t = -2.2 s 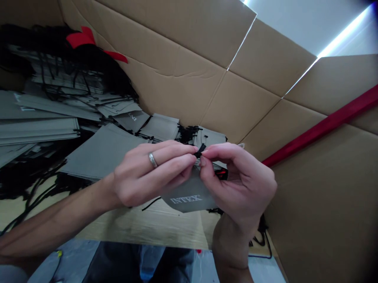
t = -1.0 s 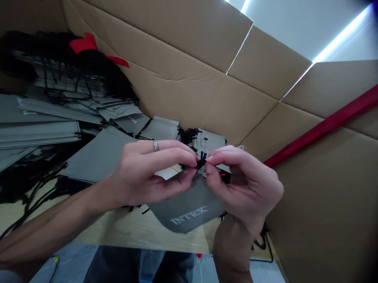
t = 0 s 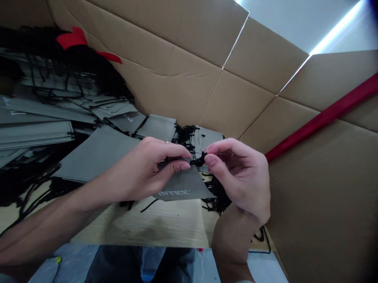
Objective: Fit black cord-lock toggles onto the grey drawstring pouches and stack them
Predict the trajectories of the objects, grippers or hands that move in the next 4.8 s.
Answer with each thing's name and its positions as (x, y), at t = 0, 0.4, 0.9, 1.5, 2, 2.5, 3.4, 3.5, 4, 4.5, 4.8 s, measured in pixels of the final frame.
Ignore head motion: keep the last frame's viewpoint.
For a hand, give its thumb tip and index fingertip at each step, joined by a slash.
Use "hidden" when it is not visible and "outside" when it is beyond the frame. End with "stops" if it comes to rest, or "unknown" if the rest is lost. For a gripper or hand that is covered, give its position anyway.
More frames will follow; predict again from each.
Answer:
grey INTEX drawstring pouch: (174, 182) (170, 184) (168, 186) (157, 203) (150, 225) (140, 222) (146, 165) (147, 165) (153, 177) (139, 188) (143, 186)
left hand: (189, 163)/(190, 169) (188, 162)/(188, 170) (186, 163)/(184, 173) (185, 172)/(185, 187) (167, 196)/(174, 228) (184, 185)/(182, 195) (183, 133)/(172, 132) (182, 132)/(173, 133) (182, 128)/(162, 151) (169, 108)/(154, 154) (165, 113)/(153, 161)
right hand: (202, 156)/(204, 159) (201, 159)/(203, 159) (188, 180)/(193, 152) (192, 188)/(196, 182) (195, 209)/(198, 199) (191, 195)/(196, 186) (177, 162)/(179, 175) (177, 162)/(177, 176) (183, 163)/(184, 177) (172, 173)/(177, 176) (171, 174)/(179, 184)

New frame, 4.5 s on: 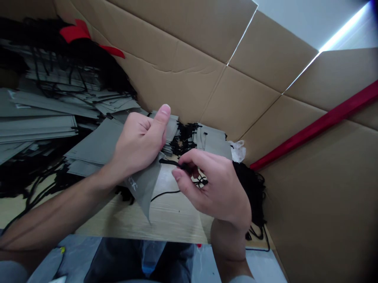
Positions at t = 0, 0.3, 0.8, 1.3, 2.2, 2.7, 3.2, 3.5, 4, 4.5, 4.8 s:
grey INTEX drawstring pouch: (142, 183) (146, 181) (150, 182) (152, 175) (152, 168) (153, 168) (156, 171) (157, 169) (155, 167) (172, 182) (172, 171)
left hand: (173, 104)/(157, 150) (169, 108)/(156, 157) (170, 116)/(161, 160) (169, 119)/(166, 151) (133, 95)/(151, 146) (144, 107)/(151, 150) (142, 118)/(152, 155) (148, 111)/(153, 153) (150, 107)/(154, 153) (177, 162)/(166, 171) (152, 142)/(141, 157)
right hand: (174, 169)/(180, 172) (174, 170)/(181, 180) (176, 177)/(182, 195) (166, 171)/(170, 189) (162, 169)/(167, 171) (176, 161)/(180, 178) (172, 164)/(188, 186) (173, 169)/(190, 193) (177, 166)/(184, 186) (206, 145)/(208, 130) (197, 154)/(194, 156)

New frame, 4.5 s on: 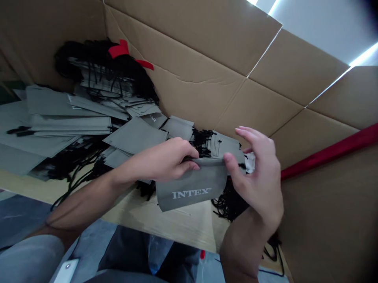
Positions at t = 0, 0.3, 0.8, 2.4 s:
grey INTEX drawstring pouch: (191, 183) (191, 173) hidden (144, 142)
left hand: (197, 166)/(186, 173) (177, 145)/(164, 157) (129, 137)/(124, 132) (133, 137)/(128, 134)
right hand: (226, 153)/(229, 139) (215, 161)/(212, 162) unknown

